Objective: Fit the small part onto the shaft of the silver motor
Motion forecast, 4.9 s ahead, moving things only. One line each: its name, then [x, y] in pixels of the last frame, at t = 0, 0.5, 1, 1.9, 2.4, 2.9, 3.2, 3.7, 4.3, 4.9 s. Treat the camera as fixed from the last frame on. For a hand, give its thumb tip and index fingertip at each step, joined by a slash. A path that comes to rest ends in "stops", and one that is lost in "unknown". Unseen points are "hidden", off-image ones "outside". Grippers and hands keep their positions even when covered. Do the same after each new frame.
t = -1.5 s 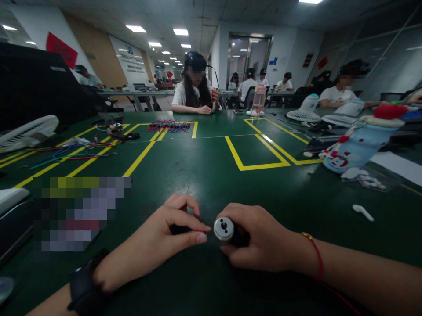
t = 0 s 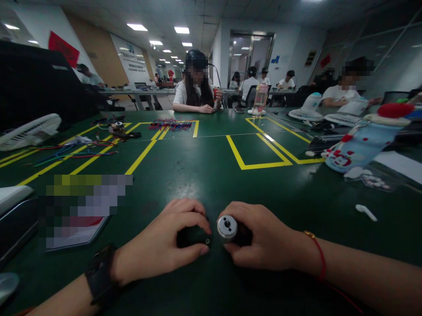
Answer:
small metal pinion gear: [208, 241] [223, 223] [224, 225] [223, 224] [209, 238] [208, 241] [208, 241] [208, 241] [221, 222] [224, 226]
left hand: [203, 249]/[209, 239] [221, 229]/[230, 229] [184, 186]/[189, 189] [221, 228]/[230, 225] [209, 239]/[211, 241] [194, 200]/[198, 205] [176, 182]/[180, 182] [194, 208]/[197, 202] [215, 222]/[225, 223] [206, 213]/[214, 202]

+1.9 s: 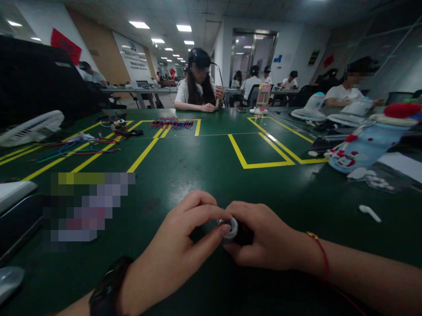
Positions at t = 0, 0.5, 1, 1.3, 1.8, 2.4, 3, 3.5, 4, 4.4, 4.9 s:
small metal pinion gear: [226, 222] [211, 237] [211, 239] [211, 239] [211, 239] [225, 220] [227, 224] [227, 223] [227, 222] [211, 226] [211, 239]
left hand: [224, 227]/[234, 223] [211, 237]/[214, 240] [197, 198]/[200, 203] [179, 180]/[183, 180] [197, 206]/[200, 200] [219, 221]/[228, 222] [210, 211]/[217, 200] [184, 184]/[188, 183] [223, 228]/[234, 223] [210, 227]/[217, 228] [208, 224]/[216, 220]
right hand: [232, 248]/[229, 235] [233, 249]/[224, 229] [234, 250]/[223, 229] [234, 250]/[225, 229] [236, 250]/[226, 230] [232, 252]/[226, 234] [232, 251]/[223, 231] [233, 251]/[224, 230] [234, 250]/[226, 233] [234, 249]/[223, 229] [234, 250]/[223, 229]

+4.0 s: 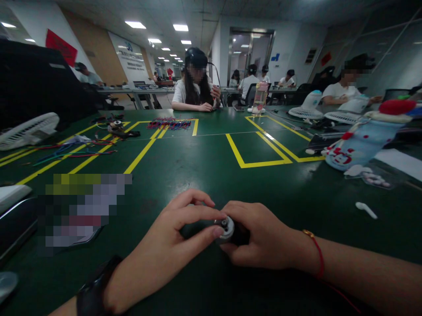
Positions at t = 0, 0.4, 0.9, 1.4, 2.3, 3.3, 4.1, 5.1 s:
small metal pinion gear: [223, 223] [207, 227] [207, 239] [207, 239] [215, 216] [224, 223] [224, 222] [209, 239]
left hand: [219, 229]/[230, 223] [206, 228]/[213, 229] [204, 225]/[213, 220] [180, 185]/[182, 187] [210, 220]/[221, 217] [174, 180]/[178, 179] [220, 226]/[230, 224] [208, 239]/[215, 236]

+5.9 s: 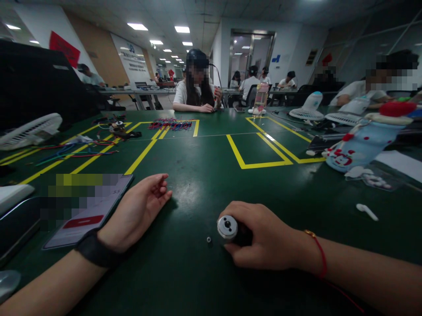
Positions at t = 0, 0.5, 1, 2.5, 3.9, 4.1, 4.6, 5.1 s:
small metal pinion gear: [209, 240] [211, 238] [225, 224] [212, 216] [208, 239] [212, 232] [226, 223] [225, 223]
left hand: [164, 178]/[169, 176] [209, 241]/[212, 239] [226, 228]/[234, 225] [209, 218]/[218, 216] [204, 245]/[209, 223] [211, 234]/[215, 236] [223, 225]/[236, 225] [178, 182]/[184, 181]

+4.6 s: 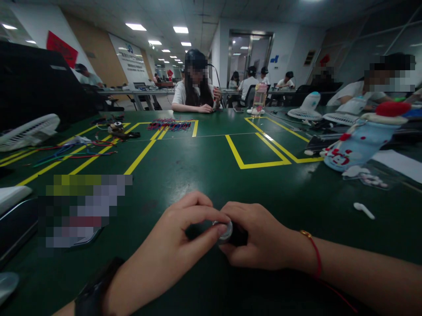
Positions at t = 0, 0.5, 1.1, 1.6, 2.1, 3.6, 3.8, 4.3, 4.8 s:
small metal pinion gear: [224, 223] [224, 223] [224, 223] [213, 212] [207, 238] [221, 221] [222, 221] stops
left hand: [222, 225]/[234, 225] [177, 182]/[183, 182] [197, 199]/[199, 191] [207, 213]/[214, 214] [207, 240]/[212, 241] [214, 221]/[225, 220] [219, 225]/[230, 225] [181, 185]/[184, 187] [184, 187]/[186, 188]

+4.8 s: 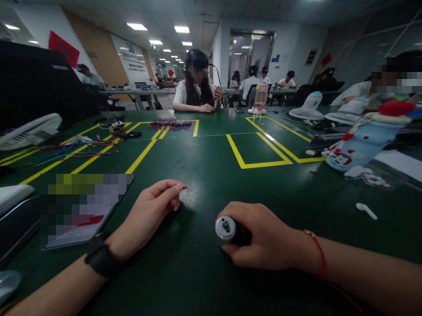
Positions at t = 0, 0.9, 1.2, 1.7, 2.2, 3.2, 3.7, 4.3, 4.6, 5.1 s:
small metal pinion gear: [225, 224] [224, 221] [209, 229] [206, 237] [206, 237] [223, 218] [222, 222] [224, 221] [224, 221] [221, 218]
left hand: [184, 187]/[187, 188] [222, 222]/[229, 223] [207, 229]/[214, 228] [204, 228]/[212, 225] [190, 201]/[192, 201] [219, 222]/[228, 220] [203, 205]/[210, 203] [182, 186]/[185, 189] [193, 197]/[195, 194] [215, 217]/[222, 218]

